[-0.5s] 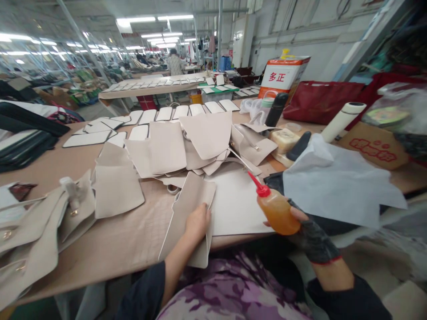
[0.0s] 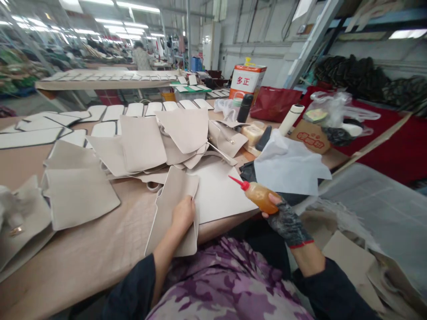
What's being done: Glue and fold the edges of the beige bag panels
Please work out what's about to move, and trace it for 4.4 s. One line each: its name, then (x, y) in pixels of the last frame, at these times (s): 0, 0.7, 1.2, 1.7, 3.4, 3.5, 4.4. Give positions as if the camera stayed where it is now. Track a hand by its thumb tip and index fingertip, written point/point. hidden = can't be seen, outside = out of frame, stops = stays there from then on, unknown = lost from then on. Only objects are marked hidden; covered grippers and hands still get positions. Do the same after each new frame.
amber glue bottle with red nozzle: (261, 197) (227, 182) (224, 175) (225, 179) (244, 200) (248, 182) (234, 179)
beige bag panel: (173, 212) (177, 213) (176, 213) (177, 212) (179, 210) stops
left hand: (194, 200)/(194, 202) (193, 202)/(197, 202) (193, 201)/(197, 201) (194, 201)/(196, 200) (197, 202)/(199, 202) (197, 208)/(201, 204) (172, 203)/(171, 202)
right hand: (277, 191)/(267, 190) (230, 177)/(233, 173) (226, 171)/(228, 167) (226, 174)/(228, 169) (247, 192)/(242, 192) (251, 183)/(240, 183) (236, 186)/(242, 175)

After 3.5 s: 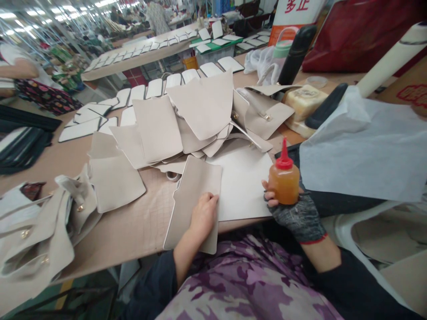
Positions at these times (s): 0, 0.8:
amber glue bottle with red nozzle: (284, 181) (263, 173)
left hand: (214, 204)/(219, 198) (184, 202)/(185, 197)
right hand: (288, 184)/(270, 182) (264, 183)/(275, 168)

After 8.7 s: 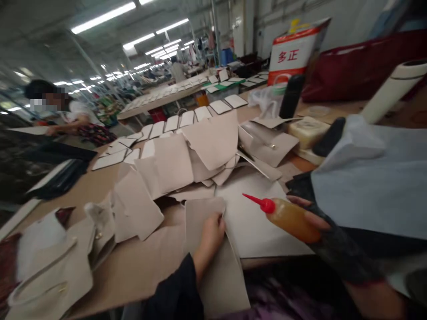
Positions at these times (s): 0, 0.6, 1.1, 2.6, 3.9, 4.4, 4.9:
amber glue bottle with red nozzle: hidden (265, 218) (260, 209) (272, 235) (290, 261) (267, 227) hidden

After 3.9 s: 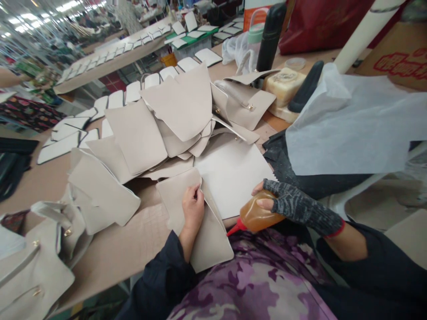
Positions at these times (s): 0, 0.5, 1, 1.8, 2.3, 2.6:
amber glue bottle with red nozzle: (259, 212) (238, 187) hidden hidden (245, 173) (245, 173)
beige bag panel: (195, 219) (195, 220) (196, 221) (195, 225) (181, 229) (183, 228)
left hand: (198, 192)/(201, 186) (199, 192)/(202, 186) (202, 192)/(205, 187) (172, 215)/(156, 207) (154, 223)/(155, 219) (158, 224)/(156, 215)
right hand: (260, 200)/(255, 195) (243, 181)/(241, 175) unknown

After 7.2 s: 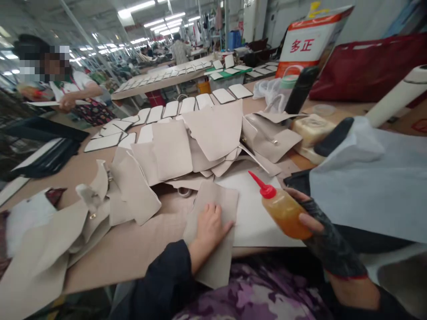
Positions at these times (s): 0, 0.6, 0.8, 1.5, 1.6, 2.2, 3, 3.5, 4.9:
amber glue bottle with red nozzle: (287, 212) (286, 216) (285, 218) (267, 201) (266, 202) (267, 208) (270, 234) (275, 253) (265, 194)
beige bag panel: (212, 233) (211, 228) (209, 230) (209, 231) (209, 230) (209, 230) (210, 225) (210, 224) (208, 231)
left hand: (231, 225)/(221, 215) (230, 224)/(230, 218) (226, 218)/(227, 217) (223, 217)/(226, 219) (223, 217)/(226, 218) (223, 217)/(226, 218) (223, 213)/(224, 215) (223, 213)/(224, 214) (201, 216)/(194, 197)
right hand: (291, 215)/(286, 195) (297, 214)/(297, 204) (294, 211)/(293, 204) (274, 196)/(273, 189) (273, 195)/(272, 189) (273, 201)/(272, 196) (278, 226)/(275, 219) (282, 243)/(276, 234) (264, 203)/(271, 193)

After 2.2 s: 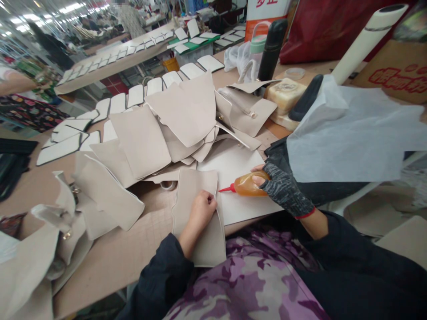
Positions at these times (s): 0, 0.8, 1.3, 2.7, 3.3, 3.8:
amber glue bottle with red nozzle: (250, 184) (256, 208) (262, 224) (247, 170) (246, 174) (246, 174)
beige bag panel: (199, 218) (199, 213) (199, 212) (197, 220) (181, 228) (141, 244)
left hand: (211, 201)/(214, 202) (209, 198)/(212, 199) (210, 198)/(211, 199) (187, 208)/(176, 189) (158, 227)/(155, 218) (120, 263)/(111, 250)
right hand: (255, 176)/(253, 171) (262, 199)/(258, 193) (267, 214)/(261, 206) (247, 180)/(253, 168) (199, 207)/(196, 196) (144, 205)/(142, 200)

